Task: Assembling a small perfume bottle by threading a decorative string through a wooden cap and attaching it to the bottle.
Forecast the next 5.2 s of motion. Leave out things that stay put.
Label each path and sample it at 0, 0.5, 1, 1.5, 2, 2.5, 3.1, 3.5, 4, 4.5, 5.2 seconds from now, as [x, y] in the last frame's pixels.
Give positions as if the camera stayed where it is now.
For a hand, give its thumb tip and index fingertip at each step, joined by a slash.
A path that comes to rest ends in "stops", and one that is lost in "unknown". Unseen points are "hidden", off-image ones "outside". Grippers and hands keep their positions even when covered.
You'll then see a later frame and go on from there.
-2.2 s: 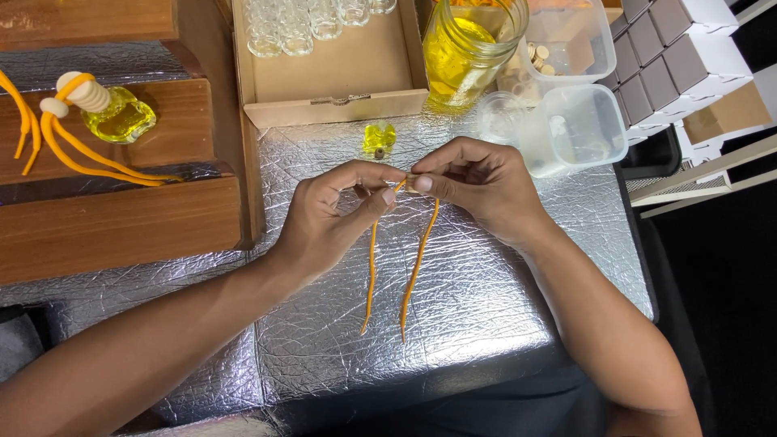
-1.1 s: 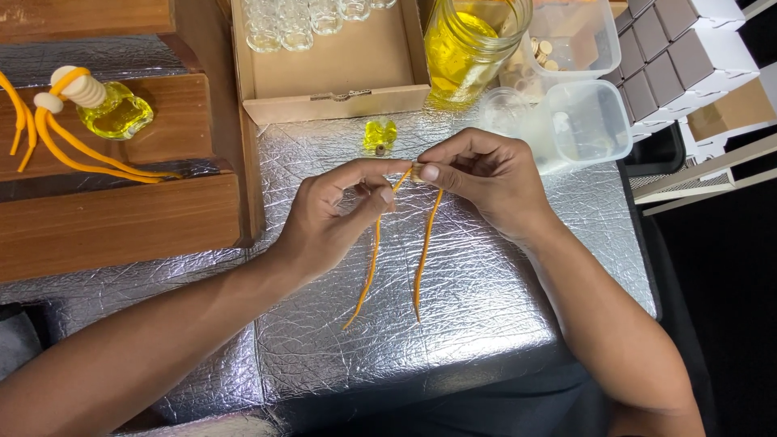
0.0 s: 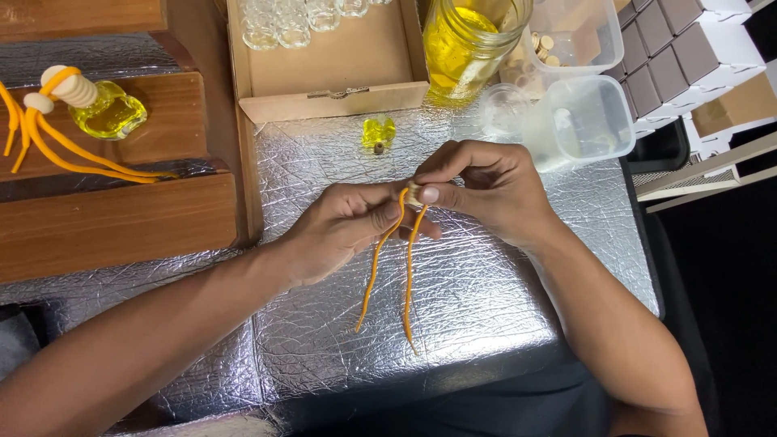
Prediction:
orange cord: [413, 237] [406, 233] [424, 237] [434, 236] [440, 236] [440, 238] [440, 238] [440, 237] [448, 240] stops
wooden bottle cap: [414, 195] [427, 174] [436, 160] [446, 144] [449, 144] [444, 148] [444, 148] [442, 146] [408, 186] stops
left hand: [401, 208]/[435, 190] [410, 232]/[435, 224] [424, 259]/[441, 269] [427, 312]/[419, 319] [418, 353]/[397, 349] [418, 353]/[391, 349] [423, 347]/[397, 348] [424, 339]/[390, 344] [370, 171]/[378, 165] [363, 170]/[377, 165] [377, 165]/[381, 135]
right hand: [421, 198]/[423, 184] [432, 175]/[435, 163] [440, 157]/[445, 148] [453, 134]/[457, 126] [454, 136]/[458, 128] [446, 141]/[449, 129] [445, 140]/[448, 127] [443, 139]/[446, 126] [410, 188]/[408, 173] [411, 181]/[416, 163] [408, 183]/[412, 167]

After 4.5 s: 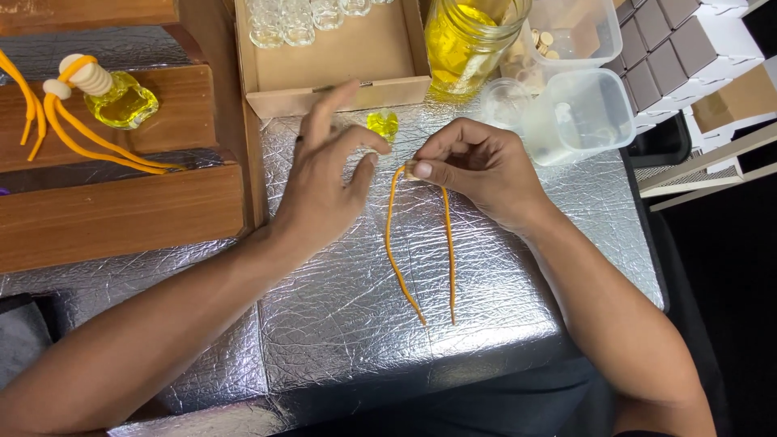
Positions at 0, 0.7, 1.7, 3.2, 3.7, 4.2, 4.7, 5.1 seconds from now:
orange cord: [448, 228] [449, 228] [458, 207] [455, 215] stops
wooden bottle cap: [412, 170] [408, 173] [428, 151] [420, 161] stops
small glass bottle of yellow perfume: [382, 124] [372, 116] [415, 178] [415, 186] [420, 184] [420, 193] stops
left hand: [367, 161]/[380, 156] [380, 157]/[384, 129] [407, 189]/[412, 163] [404, 187]/[408, 179] [403, 199]/[410, 180] [410, 204]/[405, 177] [410, 195]/[412, 177] [406, 194]/[405, 162]
right hand: [414, 172]/[418, 154] [411, 174]/[415, 158] [430, 158]/[434, 136] [419, 173]/[426, 151] [421, 172]/[427, 150] [422, 175]/[431, 158] stops

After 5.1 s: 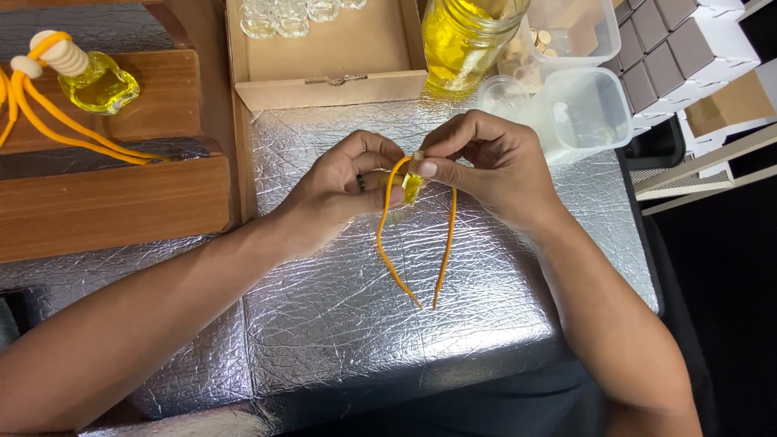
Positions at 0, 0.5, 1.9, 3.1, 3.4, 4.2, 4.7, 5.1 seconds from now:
left hand: [400, 191]/[399, 158] [411, 193]/[421, 174] [392, 179]/[409, 164] [404, 198]/[415, 180] [405, 199]/[414, 178] [405, 198]/[409, 174] [405, 199]/[408, 174] [404, 192]/[416, 171]
right hand: [416, 172]/[427, 155] [414, 172]/[422, 156] [412, 172]/[409, 157] [411, 178]/[410, 157] [412, 178]/[413, 156] [404, 173]/[406, 155] [404, 178]/[407, 156] [409, 174]/[414, 152]

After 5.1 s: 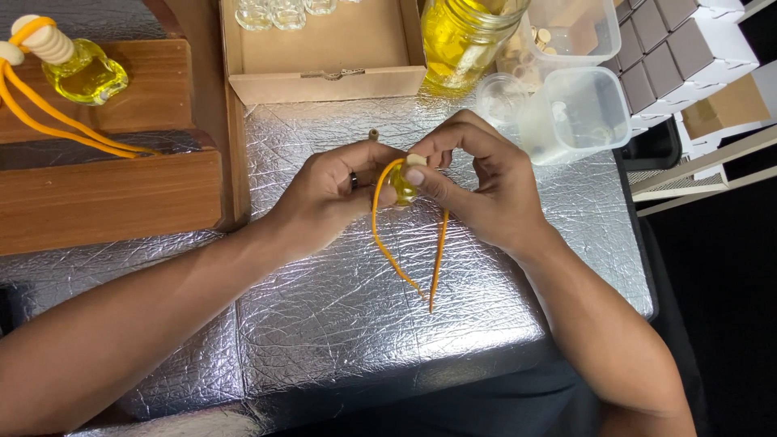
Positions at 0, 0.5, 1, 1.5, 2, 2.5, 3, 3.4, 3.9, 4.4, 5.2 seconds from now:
orange cord: [443, 229] [445, 221] [446, 217] [438, 184] [435, 188] [407, 185] [401, 167] [398, 176] [394, 184] [407, 220] [409, 225]
wooden bottle cap: [415, 163] [411, 155] [400, 157] stops
small glass bottle of yellow perfume: [404, 186] [397, 174] stops
left hand: [400, 191]/[413, 170] [346, 177]/[383, 198] [396, 253]/[410, 260] [392, 261]/[395, 263] [373, 239]/[400, 250] [372, 183]/[395, 178] [370, 163]/[375, 156] [382, 172]/[387, 164] [384, 172]/[394, 164] [389, 199]/[398, 196] [395, 203]/[401, 202]
right hand: [406, 173]/[411, 151] [404, 166]/[407, 144] [414, 165]/[419, 134] [434, 258]/[423, 260] [432, 274]/[428, 272] [417, 193]/[415, 184] [418, 182]/[417, 174] [407, 191]/[405, 183] [405, 195]/[405, 188] [414, 182]/[412, 177] [417, 177]/[412, 177]

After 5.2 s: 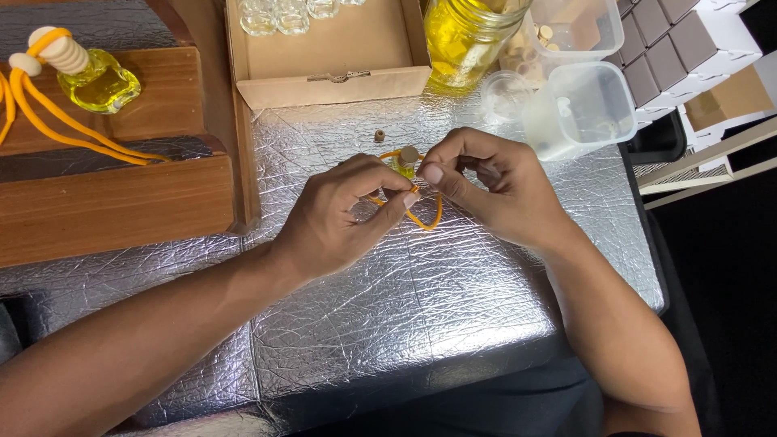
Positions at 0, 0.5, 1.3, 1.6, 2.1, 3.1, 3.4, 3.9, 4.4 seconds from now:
small wooden bead: [379, 136] [379, 136] [379, 136] [379, 136] [379, 136] [379, 136] [391, 131] [415, 122] [448, 154]
left hand: [405, 201]/[411, 199] [403, 198]/[406, 202] [407, 196]/[407, 195] [401, 193]/[411, 198] [405, 197]/[411, 200] [404, 198]/[407, 200] [394, 188]/[400, 193] [398, 189]/[402, 192] [403, 184]/[406, 191]
right hand: [427, 175]/[422, 175] [418, 186]/[418, 185] [416, 180]/[418, 181] [422, 176]/[423, 177] [418, 180]/[421, 181] [406, 106]/[386, 108] [381, 138]/[363, 139] [422, 112]/[403, 113] [464, 147]/[439, 137]

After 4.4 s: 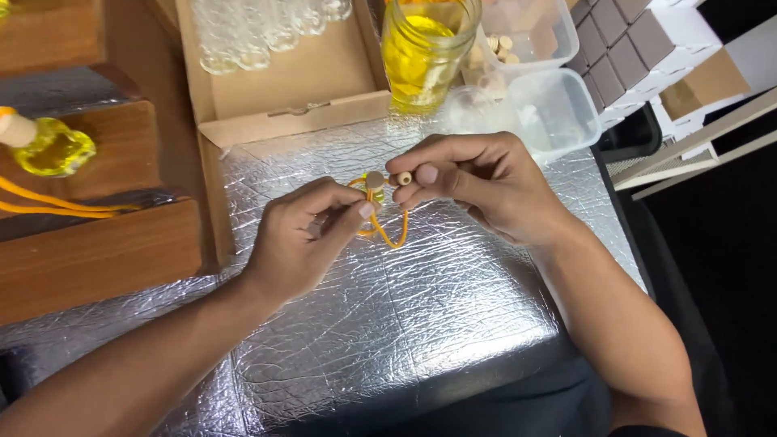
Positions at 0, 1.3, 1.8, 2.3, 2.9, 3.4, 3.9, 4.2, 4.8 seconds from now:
orange cord: [388, 240] [388, 247] [385, 246] [389, 244] [392, 242] [390, 243] [393, 239] [393, 235] [395, 212]
small wooden bead: [404, 178] [382, 211] [379, 209] [377, 211] [379, 212] hidden hidden hidden hidden
left hand: [366, 211]/[370, 217] [376, 234]/[374, 227] [375, 229]/[378, 218] [374, 228]/[373, 217] [378, 228]/[377, 212] [378, 227]/[377, 213] [383, 238]/[376, 231] stops
right hand: [418, 171]/[393, 163] [393, 220]/[381, 198] [391, 218]/[381, 197] [389, 223]/[377, 198] [387, 207]/[379, 200] [382, 214]/[380, 209] [394, 200]/[392, 199] [399, 199]/[397, 194] [415, 189]/[415, 189]

